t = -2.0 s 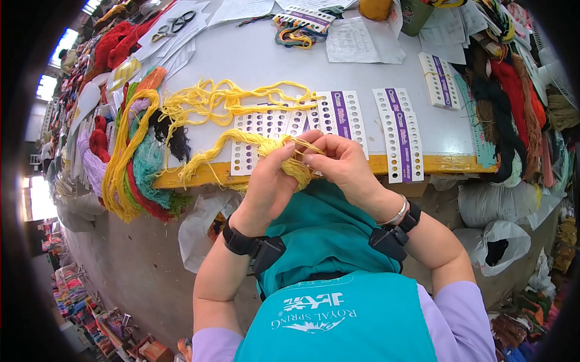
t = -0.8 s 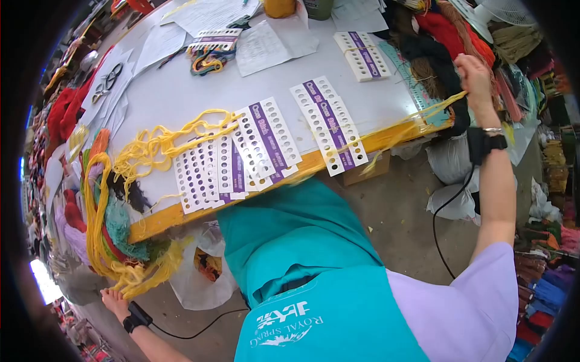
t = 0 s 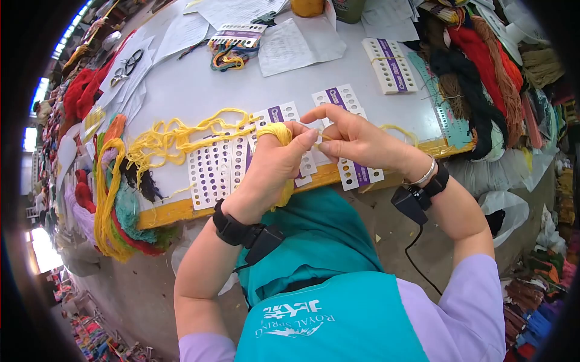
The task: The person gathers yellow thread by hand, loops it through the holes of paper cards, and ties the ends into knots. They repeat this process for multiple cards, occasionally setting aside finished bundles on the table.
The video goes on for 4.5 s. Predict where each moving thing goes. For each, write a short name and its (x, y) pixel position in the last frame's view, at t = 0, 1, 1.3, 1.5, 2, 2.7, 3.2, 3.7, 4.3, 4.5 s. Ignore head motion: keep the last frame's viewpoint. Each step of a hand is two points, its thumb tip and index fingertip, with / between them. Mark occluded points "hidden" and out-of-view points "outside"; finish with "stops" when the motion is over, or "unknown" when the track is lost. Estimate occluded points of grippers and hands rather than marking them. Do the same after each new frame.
light yellow thread bundle: (277, 136) (287, 125) (288, 123) (287, 122) (280, 114) (297, 120) (263, 190) (151, 215) (177, 182) (207, 184)
white and purple thread card: (353, 145) (353, 141) (354, 140) (355, 141) (354, 142) (356, 144) (358, 149) (372, 147) (282, 158) (283, 145)
length of yellow thread: (385, 129) (356, 117) (355, 117) (355, 117) (319, 124) (335, 123) (293, 132) (222, 125) (191, 140) (194, 147)
left hand: (314, 131)/(312, 136) (322, 123)/(323, 117) (325, 122)/(326, 114) (327, 124)/(326, 117) (312, 120)/(314, 121) (334, 128)/(336, 125) (248, 136)/(246, 151) (102, 170)/(109, 171) (164, 161)/(186, 143) (200, 161)/(223, 141)
right hand: (323, 148)/(304, 124) (340, 114)/(343, 116) (342, 116)/(345, 117) (342, 116)/(345, 116) (334, 119)/(336, 115) (332, 115)/(329, 110) (332, 120)/(333, 124) (343, 98)/(347, 104) (219, 145)/(222, 144) (210, 179)/(213, 178)

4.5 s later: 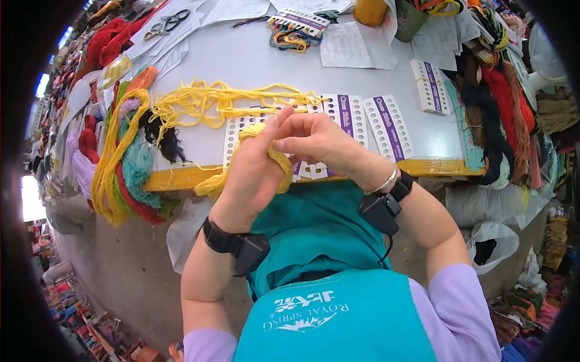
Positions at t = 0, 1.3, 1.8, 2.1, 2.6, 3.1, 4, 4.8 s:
light yellow thread bundle: (267, 147) (281, 170) (281, 172) (281, 173) (259, 186) (206, 215) (349, 117) (342, 114)
white and purple thread card: (389, 128) (389, 128) (389, 128) (389, 128) (389, 128) (389, 128) (389, 128) (392, 140)
length of yellow thread: hidden (294, 150) (295, 151) (297, 153) (305, 165) (387, 175) (426, 167) (406, 156)
left hand: (271, 120)/(294, 109) (275, 144)/(303, 136) (277, 145)/(303, 136) (280, 150)/(305, 140) (250, 159)/(272, 166) (111, 219)/(115, 224) (384, 118)/(379, 125) (378, 107)/(374, 112)
right hand: (276, 141)/(276, 142) (293, 163)/(290, 161) (295, 163)/(291, 165) (303, 160)/(297, 161) (321, 163)/(320, 165) (490, 137)/(487, 139) (388, 138)/(380, 115) (387, 104)/(386, 108)

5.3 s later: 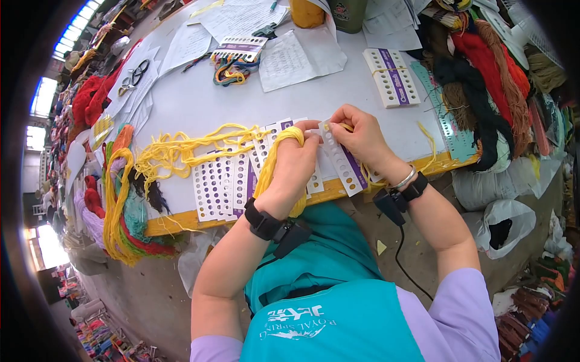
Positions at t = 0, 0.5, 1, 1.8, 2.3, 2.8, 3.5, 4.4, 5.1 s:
light yellow thread bundle: (279, 145) (283, 134) (272, 137) (286, 138) (269, 196) (157, 240) (152, 226) (222, 250) (225, 251)
white and purple thread card: (346, 158) (349, 158) (351, 165) (354, 168) (356, 168) (357, 165) (303, 161) (311, 145) (311, 145)
length of yellow thread: (364, 170) (366, 170) (319, 135) (321, 134) (295, 147) (203, 181) (186, 172) (177, 183) (178, 185)
left hand: (320, 135)/(323, 126) (322, 132)/(326, 132) (304, 138)/(305, 135) (323, 138)/(328, 140) (262, 144)/(261, 163) (104, 215)/(109, 218) (169, 218)/(177, 214) (252, 225)/(267, 235) (267, 233)/(277, 230)
right hand: (332, 125)/(335, 126) (331, 126)/(331, 125) (320, 136)/(329, 129) (318, 131)/(321, 132) (320, 132)/(324, 137) (316, 130)/(322, 134) (225, 144)/(232, 139) (207, 176)/(207, 178) (198, 155)/(199, 153)

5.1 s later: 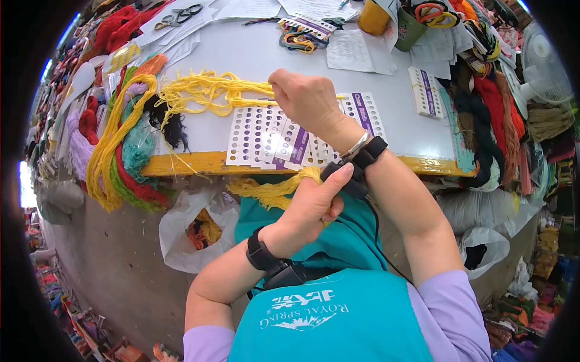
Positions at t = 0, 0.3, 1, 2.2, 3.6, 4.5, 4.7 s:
light yellow thread bundle: (281, 186) (270, 173) (205, 152) (247, 163) (448, 170) (443, 112) (449, 128)
golden yellow thread skein: (109, 140) (109, 140) (109, 140) (109, 140) (109, 140) (126, 126) (129, 124)
left hand: (348, 167)/(347, 173) (263, 135)/(289, 133) (136, 204)/(162, 194) (212, 171)/(234, 178) (188, 144)/(206, 146) (122, 100)/(115, 93) (124, 104)/(118, 104)
right hand: (277, 86)/(278, 84) (291, 98)/(291, 97) (180, 180)/(182, 177) (233, 190)/(231, 192) (491, 146)/(478, 139) (443, 107)/(452, 94) (445, 112)/(452, 97)

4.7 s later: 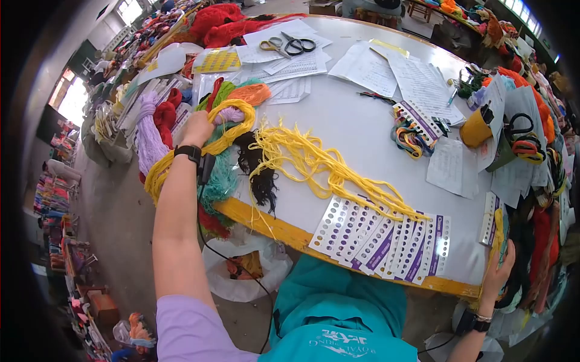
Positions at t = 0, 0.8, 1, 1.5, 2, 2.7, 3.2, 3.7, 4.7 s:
golden yellow thread skein: (210, 140) (167, 254) (169, 282) (267, 311) (235, 288) (251, 287) (247, 301) (299, 303) (510, 324)
left hand: (213, 122)/(206, 117) (146, 283)/(155, 276) (131, 314)/(140, 304) (283, 344)/(283, 340) (275, 312)/(261, 273) (172, 278)/(201, 296) (192, 290)/(217, 313) (185, 274)/(200, 296) (342, 275)/(351, 271)
right hand: (499, 254)/(511, 241) (226, 278)/(193, 231) (202, 318)/(187, 299) (265, 324)/(261, 315) (265, 322)/(248, 300) (286, 291)/(284, 278) (281, 312)/(266, 276) (362, 318)/(363, 311) (530, 310)/(538, 298)

